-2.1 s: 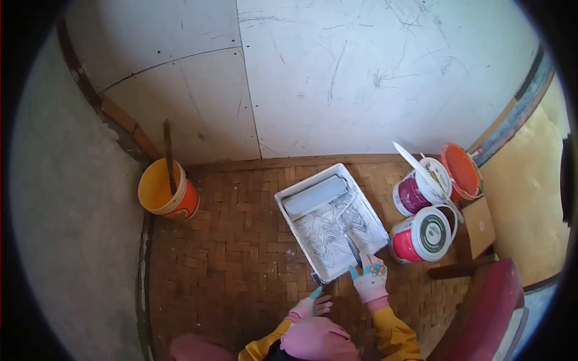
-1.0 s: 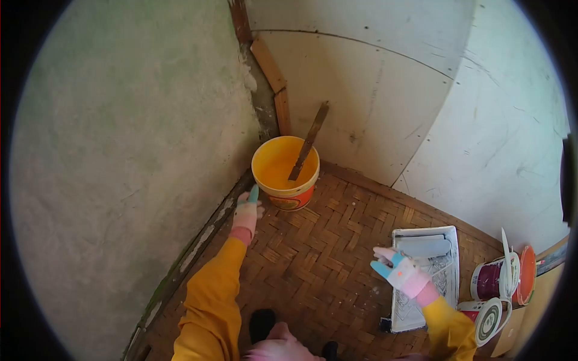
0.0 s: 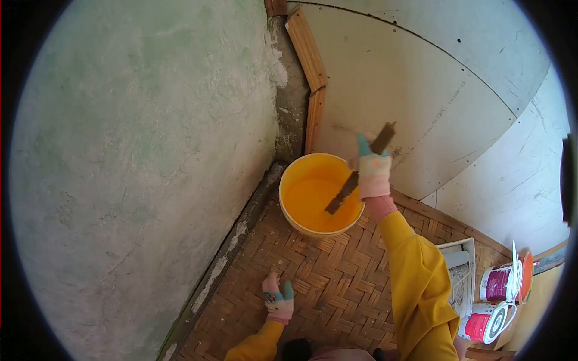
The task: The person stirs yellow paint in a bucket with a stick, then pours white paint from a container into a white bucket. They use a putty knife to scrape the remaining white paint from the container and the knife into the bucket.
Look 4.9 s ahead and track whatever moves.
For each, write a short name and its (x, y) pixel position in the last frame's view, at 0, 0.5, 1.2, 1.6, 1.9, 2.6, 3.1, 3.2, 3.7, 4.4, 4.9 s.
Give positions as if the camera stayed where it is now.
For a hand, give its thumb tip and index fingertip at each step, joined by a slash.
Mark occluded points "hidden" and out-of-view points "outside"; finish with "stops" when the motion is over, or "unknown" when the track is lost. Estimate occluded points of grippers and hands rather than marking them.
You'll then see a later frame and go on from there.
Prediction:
brown wooden stirring stick: (361, 168) (345, 167) (349, 149) (358, 163) (344, 160) (363, 161) (349, 168) (352, 170) (357, 172) (357, 156) (357, 157)
left hand: (289, 280)/(274, 268) (297, 281)/(286, 269) stops
right hand: (354, 143)/(355, 140) (342, 134)/(333, 147) (343, 123)/(335, 136) (351, 133)/(345, 151) (345, 134)/(336, 151) (365, 132)/(357, 150) (352, 138)/(345, 157) (353, 137)/(347, 157) (355, 140)/(349, 160) (349, 128)/(344, 149) (347, 130)/(342, 150)

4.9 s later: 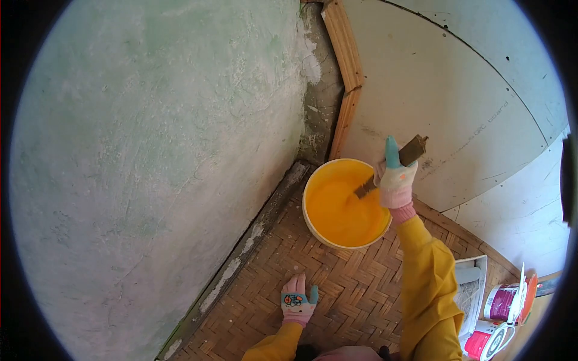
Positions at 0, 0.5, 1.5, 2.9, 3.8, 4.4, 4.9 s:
brown wooden stirring stick: (390, 168) (385, 175) (402, 169) (363, 192) (373, 256) stops
paint roller: (466, 275) (466, 275) (466, 275) (466, 275) (466, 275) (458, 269) (459, 287)
right hand: (386, 140)/(379, 162) (382, 151)/(375, 169) (396, 141)/(395, 163) (361, 167)/(357, 186) (457, 326)/(466, 313) (454, 330)/(460, 320) (450, 348)/(459, 336)

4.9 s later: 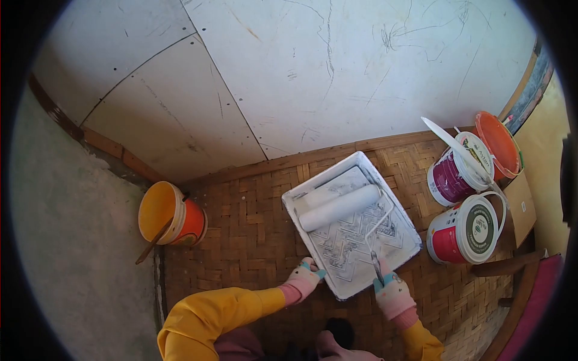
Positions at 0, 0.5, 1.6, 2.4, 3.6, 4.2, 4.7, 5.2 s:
white paint tray: (351, 225) (346, 225) (316, 233) (318, 235) (310, 224) stops
paint roller: (340, 208) (327, 187) (304, 199) stops
long white-coated knife: (463, 153) (463, 153) (463, 153) (463, 153) (479, 133) (466, 125) (416, 129) (416, 123)
white paint bucket with purple label: (456, 173) (456, 173) (456, 173) (456, 173) (461, 174) (446, 177) (413, 190) (401, 203)
white Avian lid with yellow lettering: (474, 159) (474, 159) (474, 159) (474, 159) (477, 159) (459, 159) (421, 179) (410, 193)
left hand: (323, 272)/(317, 267) (312, 266)/(307, 261) (270, 268)/(268, 261) (267, 247)/(261, 232) (461, 154)/(447, 152) (441, 159)/(430, 161) (403, 193)/(388, 194) (392, 209)/(374, 210)
right hand: (376, 282)/(382, 262) (361, 258)/(368, 239) (314, 279)/(326, 258) (470, 240)/(471, 230) (487, 169)/(493, 172) (476, 174)/(483, 172) (443, 176)/(449, 170) (431, 172)/(434, 172)

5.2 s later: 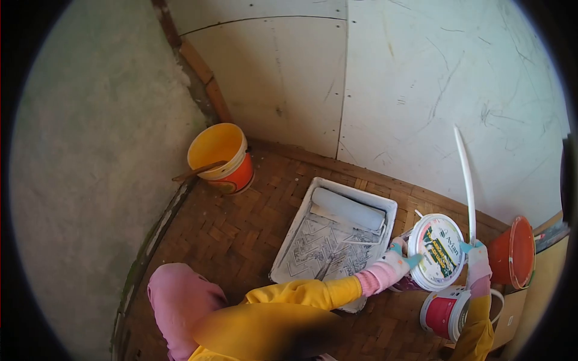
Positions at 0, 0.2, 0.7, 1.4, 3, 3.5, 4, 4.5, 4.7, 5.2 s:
white paint tray: (334, 244) (334, 244) (334, 244) (334, 244) (334, 244) (334, 244) (337, 241) (334, 225) stops
paint roller: (348, 208) (348, 208) (348, 208) (348, 208) (348, 208) (348, 208) (342, 207) (324, 226) (325, 239) (321, 245)
long white-coated knife: (470, 194) (480, 197) (424, 141) (240, 184) (349, 258) (333, 247) (340, 235) (342, 261) (338, 283) (384, 259)
white paint bucket with purple label: (424, 258) (431, 262) (318, 248) (207, 245) stops
white Avian lid with yellow lettering: (438, 251) (445, 255) (320, 238) (202, 237) (203, 245) stops
left hand: (420, 255)/(403, 249) (424, 260)/(408, 256) (257, 232)/(255, 228) (171, 233)/(168, 232) (87, 335)/(92, 321) (215, 305)/(221, 305) (282, 281)/(283, 274) (284, 273)/(283, 263) (284, 275)/(284, 265) (284, 287)/(284, 279)
right hand: (461, 244)/(464, 246) (471, 248)/(473, 250) (385, 236)/(390, 233) (223, 237)/(236, 235) (331, 302)/(341, 301) (312, 290)/(329, 294) (319, 279)/(333, 277) (324, 318)/(338, 314) (327, 334)/(340, 328) (374, 304)/(387, 301)

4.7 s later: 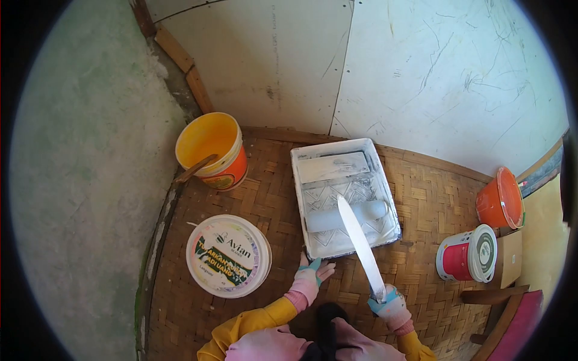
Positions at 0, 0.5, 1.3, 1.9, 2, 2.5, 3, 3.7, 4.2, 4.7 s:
long white-coated knife: (365, 253) (402, 222) (392, 201) (394, 206) stops
white paint bucket with purple label: (231, 256) (231, 256) (234, 256) (252, 233) (258, 233) (259, 235) stops
white Avian lid with yellow lettering: (226, 255) (226, 255) (232, 253) (251, 228) (257, 227) (258, 230) (258, 233) (261, 233) (260, 233) (255, 235)
left hand: (313, 260)/(307, 249) (320, 272)/(312, 263) (191, 264)/(186, 253) (206, 220)/(211, 211) (212, 222)/(215, 211) (218, 235)/(216, 222) (214, 240)/(212, 227) (215, 242)/(213, 230) (214, 244)/(212, 231) (211, 245)/(205, 234)
right hand: (369, 303)/(378, 294) (403, 264)/(413, 260) (405, 232)/(412, 227) (404, 229)/(406, 222) (403, 227)/(410, 215) (260, 208)/(272, 201) (247, 193)/(259, 193) (252, 202)/(247, 178) (253, 206)/(248, 174) (240, 208)/(244, 188)

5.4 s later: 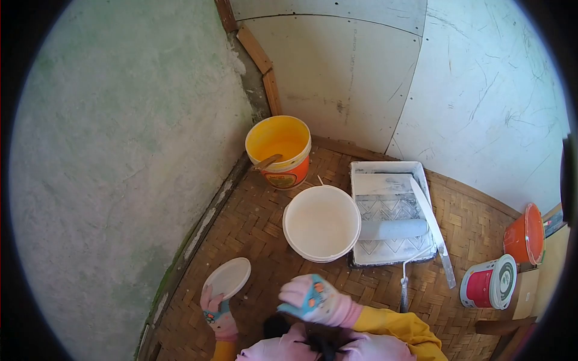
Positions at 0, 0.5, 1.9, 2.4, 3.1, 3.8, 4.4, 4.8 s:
white paint tray: (391, 214) (391, 214) (395, 222) (397, 234) stops
long white-coated knife: (436, 230) (435, 230) (432, 221) (390, 246) (366, 204) (352, 188) (357, 203) (365, 200)
white paint bucket with purple label: (322, 224) (322, 224) (322, 224) (322, 224) (325, 215) stops
left hand: (226, 299)/(223, 298) (235, 301)/(234, 294) (368, 278)/(355, 266) (297, 258)/(297, 255) (300, 228)/(289, 205) (300, 221)/(290, 199) stops
right hand: (286, 308)/(287, 298) (447, 272)/(457, 262) (445, 278)/(449, 267) (443, 268)/(442, 246) (378, 169)/(373, 167) (339, 175)/(340, 163) (353, 165)/(356, 180) (366, 162)/(364, 175)

